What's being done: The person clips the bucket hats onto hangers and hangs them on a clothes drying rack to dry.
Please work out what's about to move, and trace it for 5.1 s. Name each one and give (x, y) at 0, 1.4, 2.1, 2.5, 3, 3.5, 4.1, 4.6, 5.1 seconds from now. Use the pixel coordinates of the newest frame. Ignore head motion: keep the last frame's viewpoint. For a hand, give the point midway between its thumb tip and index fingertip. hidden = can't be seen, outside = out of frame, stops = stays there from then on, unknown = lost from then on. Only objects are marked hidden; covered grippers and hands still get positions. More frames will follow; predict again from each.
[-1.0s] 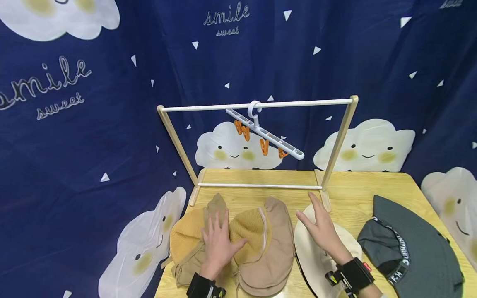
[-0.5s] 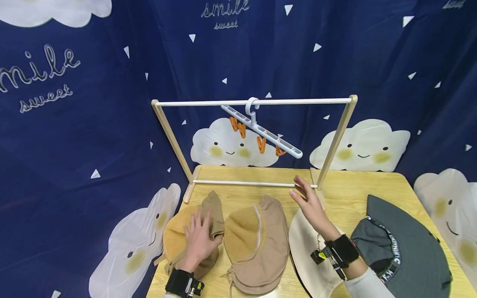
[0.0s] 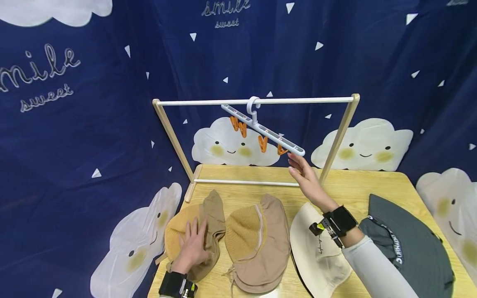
khaki and mustard hat: (197, 233) (195, 233) (194, 235) (193, 232) (194, 213) (198, 203) (205, 191) (222, 186) (232, 185)
left hand: (209, 235) (210, 244) (207, 248) (201, 238) (185, 223) (181, 211) (192, 203) (210, 192) (220, 188)
right hand: (293, 160) (277, 154) (274, 157) (274, 157) (271, 159) stops

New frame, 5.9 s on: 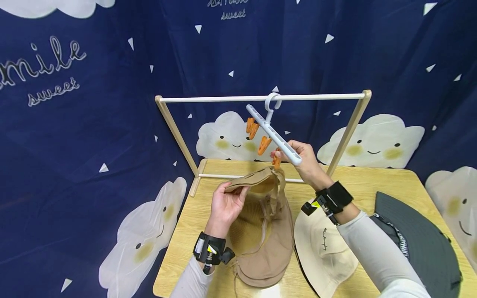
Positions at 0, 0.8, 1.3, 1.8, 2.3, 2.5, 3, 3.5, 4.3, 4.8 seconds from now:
light blue hanger with orange clips: (272, 133) (273, 133) (272, 134) (273, 132) (274, 129) (275, 128) (280, 125) (271, 121) stops
khaki and mustard hat: (258, 189) (267, 187) (269, 186) (272, 186) (281, 182) (283, 181) (283, 181) (273, 178) stops
left hand: (237, 180) (252, 180) (254, 178) (258, 176) (274, 189) (273, 193) (251, 201) (236, 207) (241, 204) (251, 202)
right hand: (279, 154) (282, 151) (281, 154) (280, 155) (290, 153) (295, 150) (310, 147) (327, 147) (291, 141) (281, 135)

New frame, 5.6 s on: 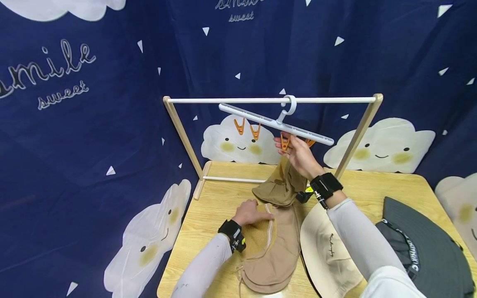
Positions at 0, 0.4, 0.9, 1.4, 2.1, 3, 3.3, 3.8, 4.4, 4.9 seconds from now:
pinkish tan hat with mustard crown: (270, 245) (271, 245) (271, 245) (270, 247) (264, 251) (257, 225) (257, 214) (259, 200) (255, 190) (253, 183)
left hand: (266, 211) (268, 213) (275, 210) (273, 218) (272, 222) (262, 198) (263, 190) (262, 185) (264, 175) (268, 169)

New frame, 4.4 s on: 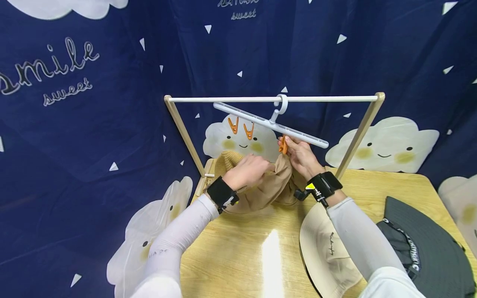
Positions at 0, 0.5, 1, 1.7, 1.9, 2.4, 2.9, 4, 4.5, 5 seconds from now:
pinkish tan hat with mustard crown: (256, 187) (254, 180) (254, 177) (262, 176) (266, 179) (271, 178) (274, 178) (284, 177) stops
left hand: (265, 173) (269, 167) (271, 161) (266, 154) (265, 158) (270, 158) (274, 154) (266, 150) (255, 129) (259, 122)
right hand: (286, 136) (286, 136) (286, 136) (287, 137) (287, 137) (287, 137) (290, 140) (323, 164) (343, 192) (336, 210)

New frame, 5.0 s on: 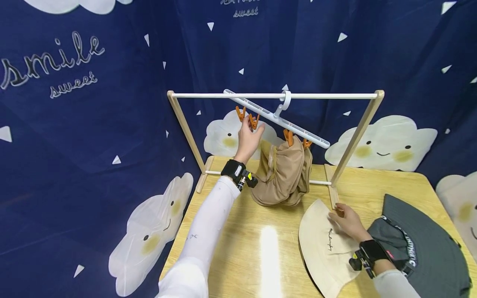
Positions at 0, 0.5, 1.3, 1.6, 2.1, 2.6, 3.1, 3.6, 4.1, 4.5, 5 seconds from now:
light blue hanger with orange clips: (277, 118) (277, 118) (280, 120) (283, 120) (289, 123) (292, 124) stops
cream bucket hat: (329, 247) (329, 248) (328, 248) (324, 246) (308, 228) (301, 210) (300, 199) (292, 194) (285, 188) (277, 188) (277, 180)
left hand: (260, 120) (262, 115) (264, 124) (268, 128) (273, 134) (276, 134) (280, 135) (281, 136) (279, 136) stops
right hand: (334, 207) (331, 216) (328, 211) (322, 208) (309, 192) (300, 178) (295, 164) (290, 159) (282, 156) (280, 151) (279, 147)

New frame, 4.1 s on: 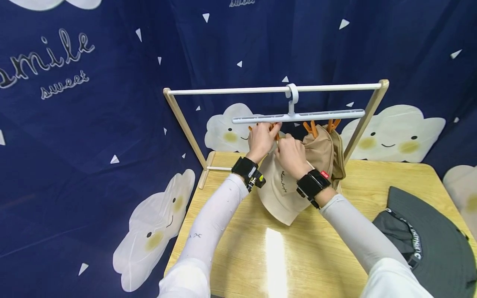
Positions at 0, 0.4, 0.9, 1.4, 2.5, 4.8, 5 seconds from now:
cream bucket hat: (285, 185) (278, 185) (277, 176) (281, 174) (280, 171) stops
left hand: (279, 130) (278, 131) (277, 131) (277, 132) (260, 141) (260, 125) (260, 124)
right hand: (283, 151) (280, 146) (279, 142) (279, 139) (303, 169) unknown

